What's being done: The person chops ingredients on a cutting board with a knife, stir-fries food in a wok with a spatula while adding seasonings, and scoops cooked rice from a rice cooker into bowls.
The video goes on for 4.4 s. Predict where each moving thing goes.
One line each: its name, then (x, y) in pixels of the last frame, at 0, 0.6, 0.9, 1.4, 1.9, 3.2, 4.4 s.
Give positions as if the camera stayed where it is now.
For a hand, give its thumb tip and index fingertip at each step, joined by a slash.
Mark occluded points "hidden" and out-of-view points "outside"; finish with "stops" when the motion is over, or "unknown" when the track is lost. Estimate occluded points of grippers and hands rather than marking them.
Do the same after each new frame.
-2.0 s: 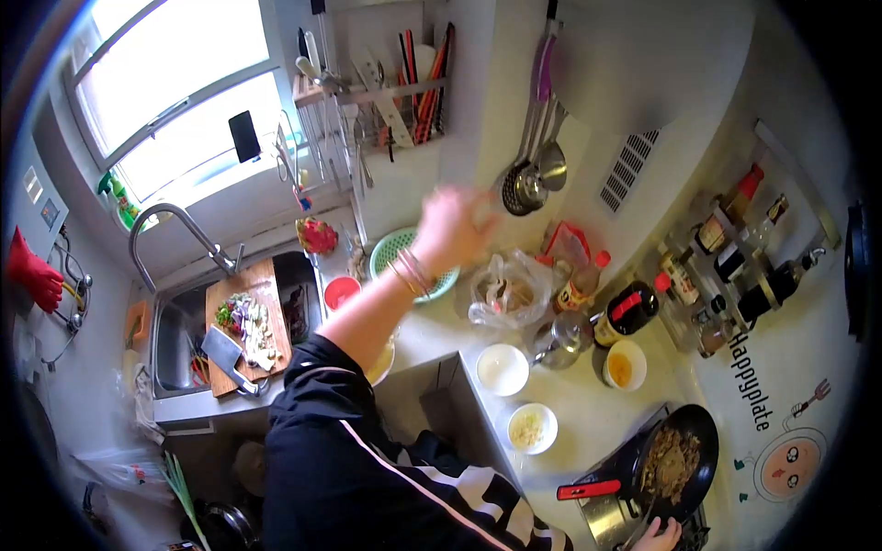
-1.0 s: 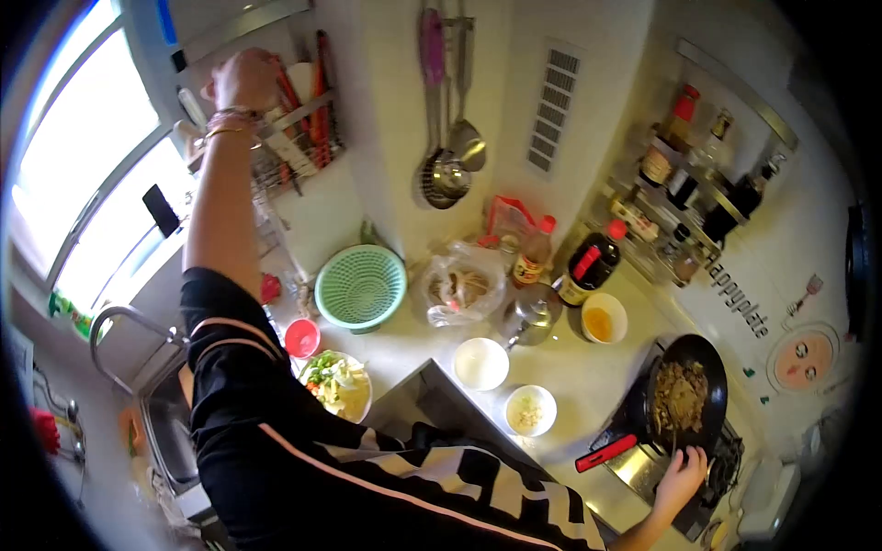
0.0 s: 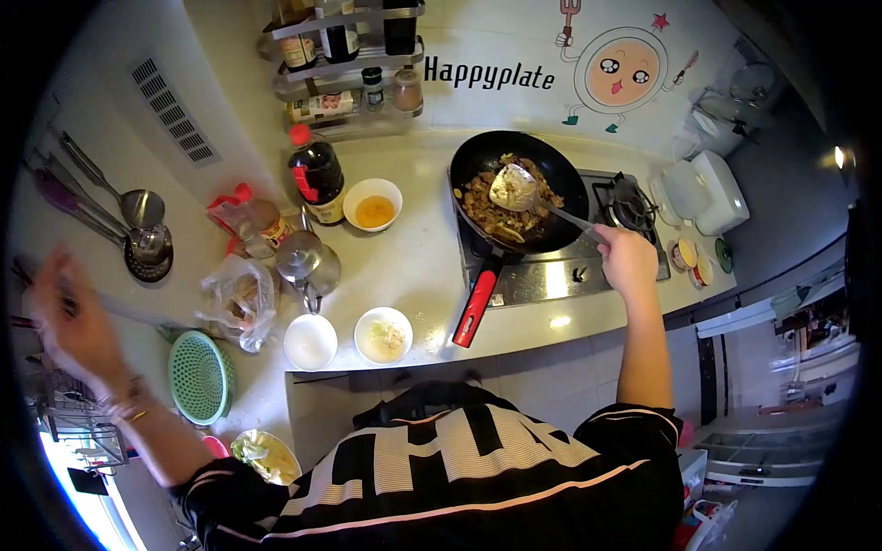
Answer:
metal spatula: (549, 207) (583, 233) (592, 236) (588, 232) (585, 233) (552, 190) (561, 176)
left hand: (84, 261)/(75, 249) (498, 221)/(517, 213) (503, 212)/(528, 193) (583, 487)/(626, 499) (450, 344)/(449, 326) (386, 395)/(379, 392) (378, 393)/(372, 391)
right hand: (610, 246)/(603, 228) (651, 279)/(649, 260) (658, 283)/(658, 266) (655, 282)/(656, 262) (643, 232)/(638, 228) (580, 190)/(582, 190) (606, 171)/(606, 175)

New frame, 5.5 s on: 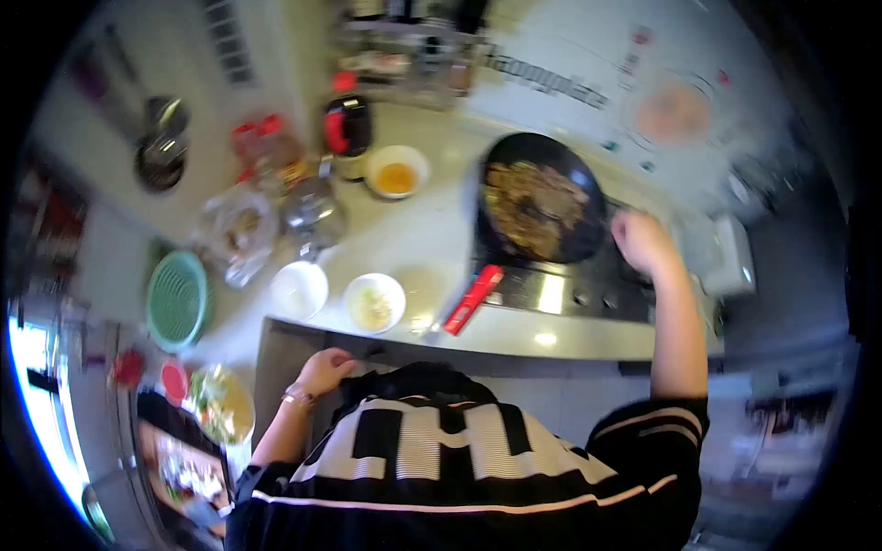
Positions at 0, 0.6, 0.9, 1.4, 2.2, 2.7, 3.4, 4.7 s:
metal spatula: (579, 220) (565, 255) stops
small pink-handled spoon: hidden (218, 259) (224, 257) (217, 237) (236, 238) (233, 232) (453, 170) (401, 143)
left hand: (356, 365)/(350, 362) (213, 271)/(207, 284) (193, 242)/(196, 249) (190, 269)/(187, 249) (195, 266)/(193, 251) (193, 258)/(193, 243) (204, 237)/(206, 230) (178, 253)/(187, 252)
right hand: (619, 236)/(620, 237) (358, 260)/(356, 236) (231, 267)/(232, 254) (226, 236)/(229, 234) (256, 236)/(254, 234) (258, 229)/(255, 225) (501, 197)/(495, 187) (451, 159)/(449, 152)

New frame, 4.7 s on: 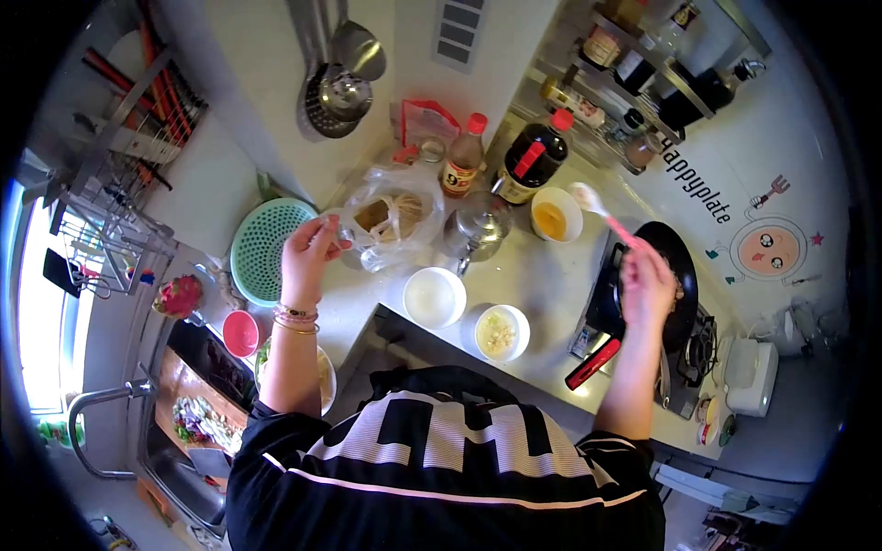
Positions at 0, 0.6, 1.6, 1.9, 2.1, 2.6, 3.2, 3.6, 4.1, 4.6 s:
small pink-handled spoon: (611, 220) (387, 218) (667, 254) (694, 280) (654, 258) (650, 256) (538, 165) (424, 142) hidden hidden
clear plastic bag of brown seasoning: (387, 216) (363, 214) (393, 214) (399, 215) (403, 216) (401, 217) (385, 213) (369, 214) stops
left hand: (331, 222)/(339, 222) (315, 230)/(325, 224) (304, 235)/(311, 223) (312, 223)/(317, 215) (319, 225)/(323, 216) (314, 232)/(319, 223) (312, 238)/(320, 237) (322, 249)/(328, 246) (319, 243)/(318, 243) (358, 205)/(354, 172)
right hand: (640, 252)/(637, 243) (410, 233)/(397, 219) (667, 284)/(667, 281) (694, 291)/(693, 295) (665, 263)/(665, 269) (664, 265)/(664, 269) (570, 185)/(569, 185) (434, 148)/(439, 143) (388, 238)/(389, 230) (367, 181)/(363, 165)

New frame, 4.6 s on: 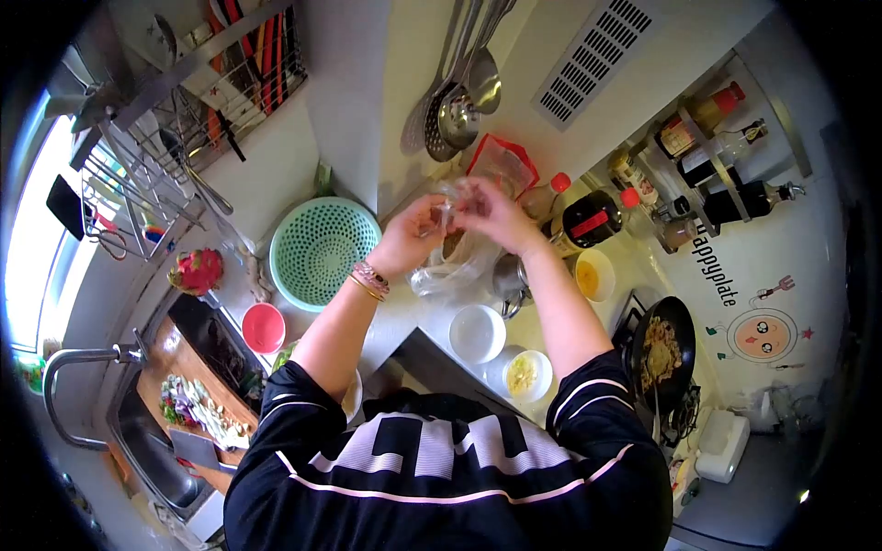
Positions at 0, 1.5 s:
left hand: (443, 235)/(446, 201) (408, 221)/(404, 215)
right hand: (460, 214)/(456, 196) (501, 240)/(501, 243)

